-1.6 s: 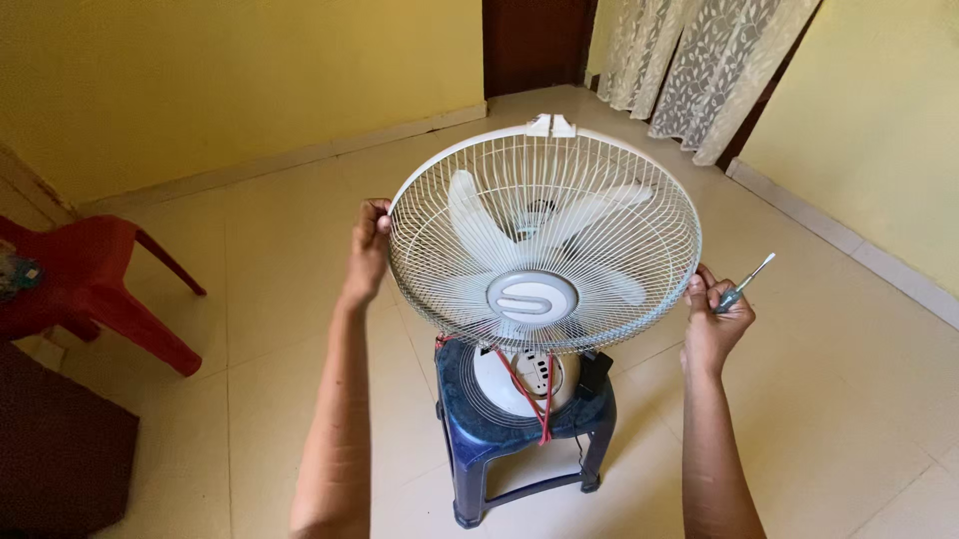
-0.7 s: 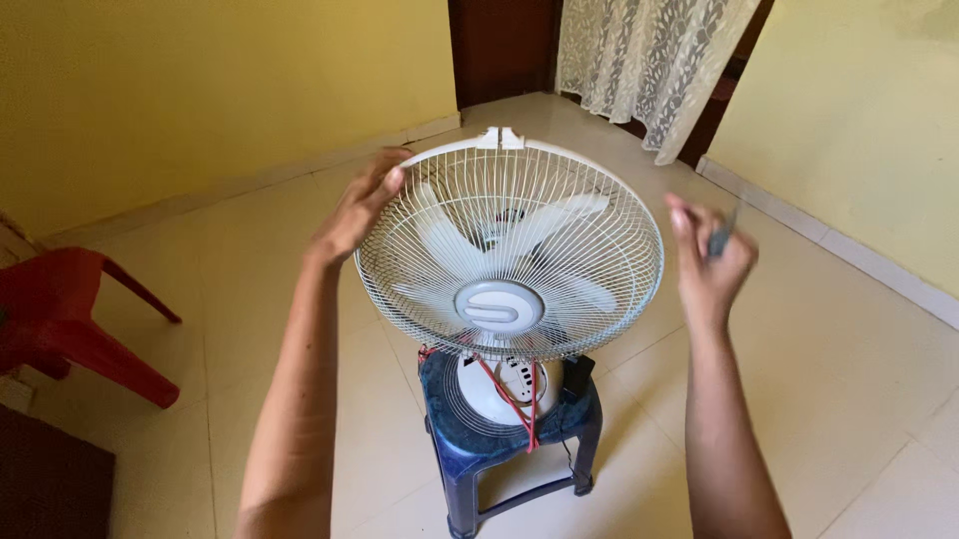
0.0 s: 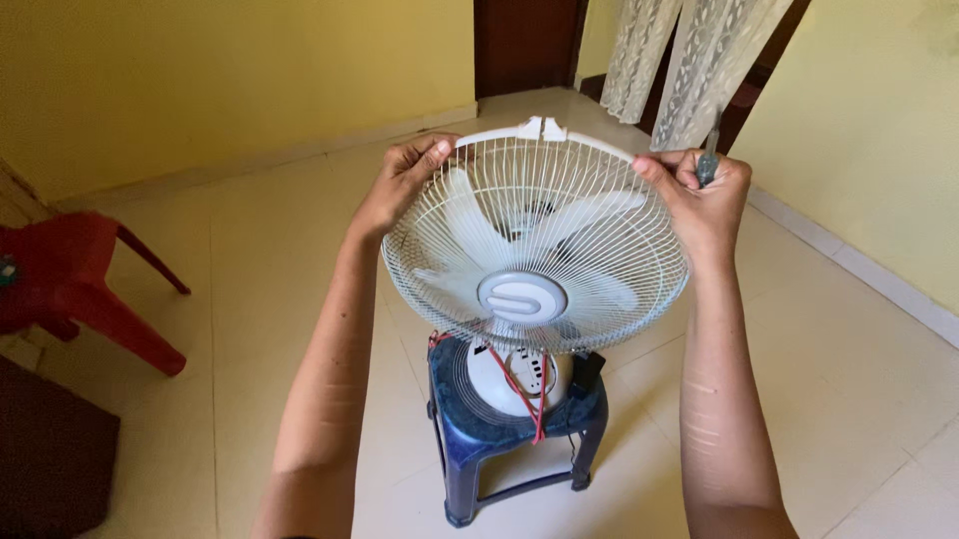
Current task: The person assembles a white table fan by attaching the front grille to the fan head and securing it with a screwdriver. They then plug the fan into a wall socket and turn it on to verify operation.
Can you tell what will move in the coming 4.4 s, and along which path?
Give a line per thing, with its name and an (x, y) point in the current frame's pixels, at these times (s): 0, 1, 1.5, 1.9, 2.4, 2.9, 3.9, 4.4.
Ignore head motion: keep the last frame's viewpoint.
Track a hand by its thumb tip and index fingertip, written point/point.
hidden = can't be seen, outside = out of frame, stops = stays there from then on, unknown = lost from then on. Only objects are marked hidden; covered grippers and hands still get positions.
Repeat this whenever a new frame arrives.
small screwdriver with teal handle: (710, 153) (721, 166) (726, 198) (722, 330) (702, 327) (658, 348) (619, 128) (596, 129)
left hand: (443, 148)/(458, 156) (394, 284)/(425, 268) (361, 235)/(389, 215) (422, 245)/(382, 200) (433, 309)/(406, 284) (454, 330)/(442, 306) (548, 197)/(505, 126) (537, 201)/(500, 126)
right hand: (644, 161)/(692, 195) (650, 162)/(690, 204) (672, 183)/(695, 224) (681, 308)/(689, 343) (660, 313)/(672, 337) (619, 337)/(634, 353) (638, 147)/(628, 124) (633, 144)/(600, 121)

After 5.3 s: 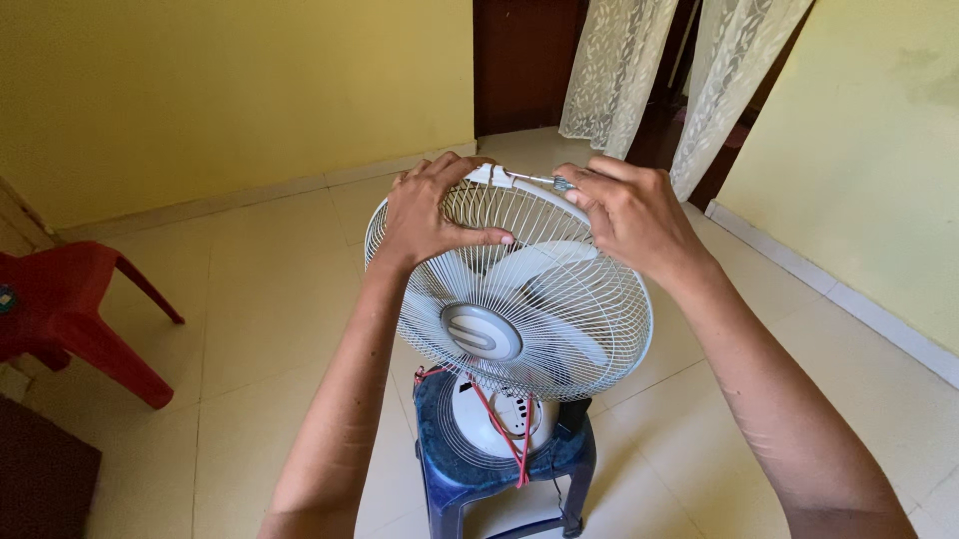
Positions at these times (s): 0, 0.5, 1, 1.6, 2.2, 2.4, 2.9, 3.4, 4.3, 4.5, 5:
small screwdriver with teal handle: (551, 181) (545, 182) (565, 176) (686, 257) (700, 318) (675, 347) (627, 389) (445, 431) (451, 436) stops
left hand: (510, 250)/(481, 168) (511, 254)/(479, 168) (535, 251)/(488, 172) (403, 220)/(402, 202) (353, 275)/(385, 269) (364, 316)/(397, 298) (412, 347)/(411, 334) (414, 355)/(405, 330) (442, 185)/(444, 183) (453, 176)/(454, 183) (442, 185)/(449, 184)
right hand: (581, 190)/(563, 171) (564, 199)/(562, 174) (587, 182)/(577, 170) (661, 262)/(662, 250) (664, 321)/(680, 334) (644, 344)/(659, 358) (616, 393)/(611, 397) (459, 456)/(458, 425) (579, 190)/(571, 165) (561, 173)/(562, 171) (571, 181)/(564, 180)

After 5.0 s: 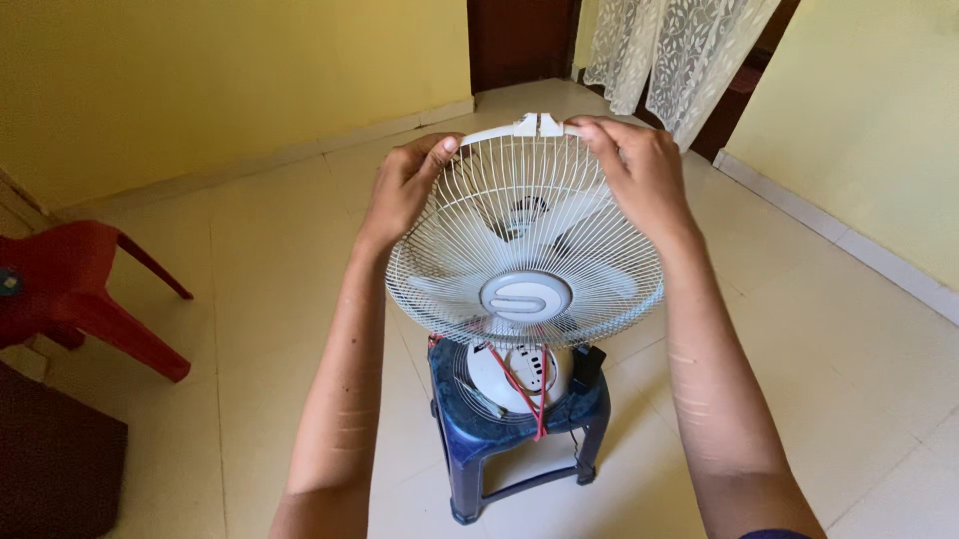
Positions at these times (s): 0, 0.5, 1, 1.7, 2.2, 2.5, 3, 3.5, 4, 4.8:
white table fan: (524, 269) (532, 258) (542, 257) (539, 262) (540, 265) (538, 269) (530, 268) (528, 264) (526, 276) (522, 264)
small screwdriver with teal handle: (481, 400) (481, 400) (481, 400) (481, 400) (481, 400) (481, 400) (560, 363) (647, 322) (723, 252) (595, 115)
left hand: (450, 142)/(455, 143) (377, 281)/(405, 264) (417, 321)/(436, 303) (517, 349)/(507, 333) (513, 351)/(509, 337) (430, 341)/(436, 318) (463, 334)/(451, 312) (468, 329)/(456, 304) (372, 257)/(356, 234) (527, 217)/(491, 122)
right hand: (584, 132)/(576, 132) (693, 266)/(685, 252) (584, 354)/(586, 340) (542, 347)/(546, 331) (560, 356)/(566, 336) (549, 377)/(557, 355) (508, 414)/(514, 404) (638, 322)/(640, 315) (697, 252)/(691, 245) (623, 125)/(589, 122)

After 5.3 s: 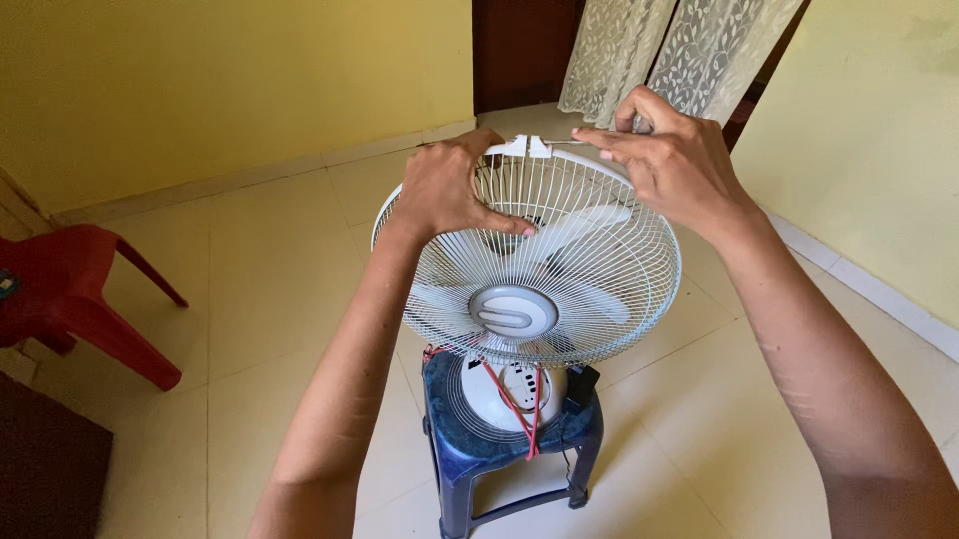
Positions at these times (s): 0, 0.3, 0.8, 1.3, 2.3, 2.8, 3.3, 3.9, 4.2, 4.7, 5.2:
small screwdriver with teal handle: (592, 142) (600, 138) (584, 149) (584, 144) (698, 292) (693, 282) (511, 407) (460, 410) (465, 398) stops
blue plastic stool: (514, 449) (514, 449) (514, 449) (514, 449) (514, 449) (514, 449) (514, 449) (514, 449) (508, 453) (512, 443) (530, 438)
left hand: (528, 242)/(494, 150) (529, 243)/(494, 152) (531, 243)/(494, 153) (532, 243)/(495, 152) (369, 259)/(396, 256) (366, 273)/(392, 259) (396, 372)/(399, 357) (450, 439)/(455, 416) (461, 428)/(452, 415) (465, 407)/(458, 415) (467, 417)/(456, 415)
right hand: (631, 138)/(584, 140) (632, 142)/(580, 141) (607, 154)/(581, 148) (592, 154)/(582, 140) (684, 288)/(681, 296) (688, 274)/(681, 279) (525, 433)/(521, 427) (461, 432)/(463, 400) (481, 440)/(481, 416) (510, 419)/(524, 402) (566, 389)/(594, 370)

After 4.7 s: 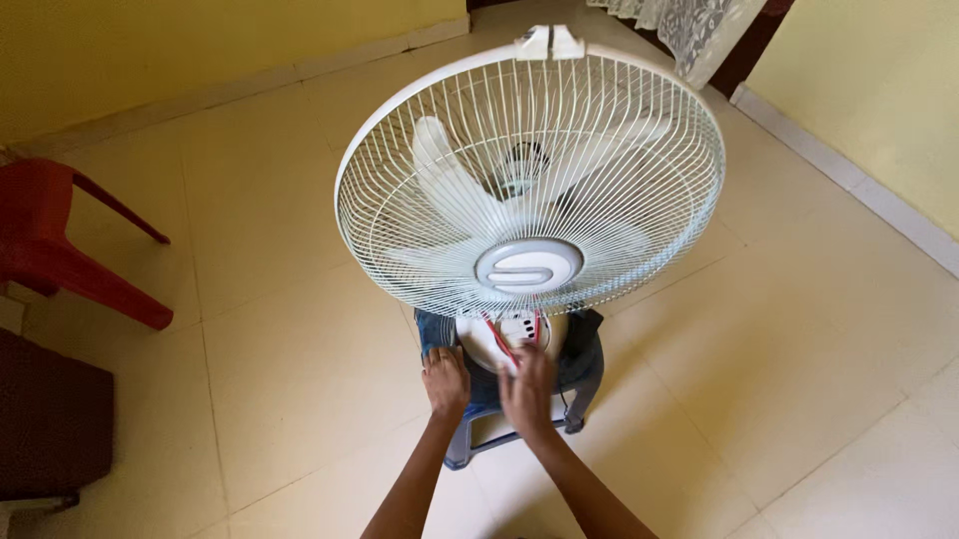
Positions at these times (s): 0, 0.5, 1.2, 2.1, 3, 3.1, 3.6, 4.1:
small screwdriver with teal handle: (451, 335) (451, 335) (451, 335) (451, 335) (488, 379) (508, 373) (530, 293) (488, 238)
black power adapter: (584, 328) (585, 326) (580, 332) (587, 325) (663, 357) (685, 340) (681, 238) (596, 59)
blue plastic stool: (506, 389) (522, 389) (508, 388) (511, 391) (515, 371) stops
left hand: (458, 348)/(451, 356) (459, 359)/(448, 357) (459, 363)/(450, 356) (476, 364)/(457, 342) (494, 375)/(529, 380) (513, 362)/(543, 374) (571, 305)/(550, 328) (509, 239)/(486, 262)
right hand: (504, 364)/(519, 346) (565, 330)/(595, 309) (563, 334)/(566, 323) (568, 338)/(572, 323) (639, 368)/(661, 350) (654, 351)/(670, 328) (645, 249)/(644, 239) (566, 75)/(570, 71)

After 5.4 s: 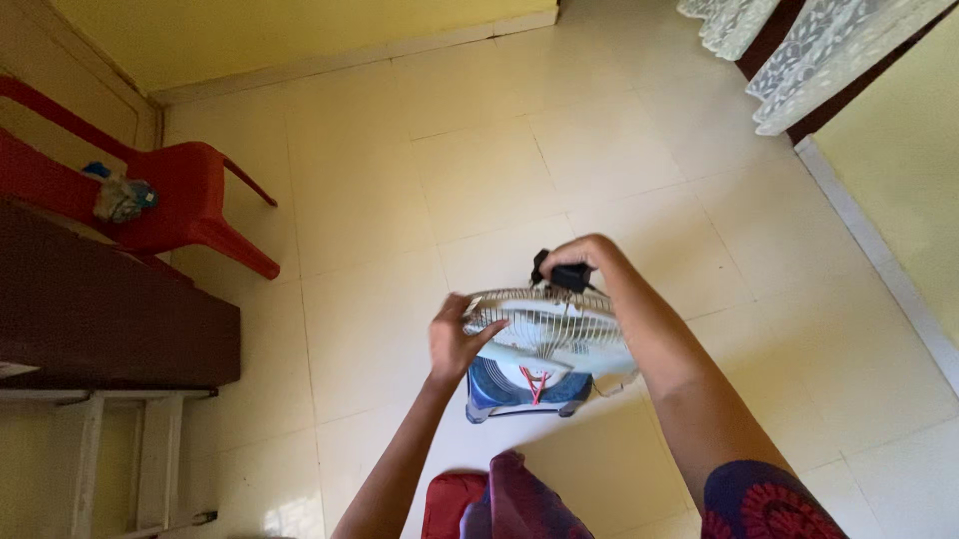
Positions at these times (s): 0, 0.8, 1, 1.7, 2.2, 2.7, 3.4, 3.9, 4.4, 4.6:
white table fan: (547, 341) (529, 345) (524, 339) (586, 311) (740, 308) (862, 325) (947, 269) outside outside outside
small screwdriver with teal handle: (470, 307) (455, 361) (463, 360) hidden hidden hidden hidden hidden (858, 220) (878, 141)
black power adapter: (563, 273) (540, 294) (538, 291) (617, 250) (802, 243) (941, 273) outside outside outside outside
blue plastic stool: (527, 395) (524, 400) (525, 397) (555, 367) (679, 360) (760, 380) (859, 319) (897, 278) (932, 263) (932, 263)
left hand: (504, 326)/(473, 305) (482, 362)/(447, 331) (489, 356)/(463, 331) (535, 319)/(511, 295) (670, 308)/(641, 274) (784, 313)/(751, 280) (877, 261)/(850, 227) (887, 226)/(867, 198) (895, 201)/(866, 178) (917, 172)/(891, 143)
right hand: (543, 279)/(548, 284) (532, 309)/(533, 304) (529, 308)/(530, 302) (609, 259)/(613, 251) (789, 249)/(796, 242) (932, 271)/(938, 269) outside outside outside outside

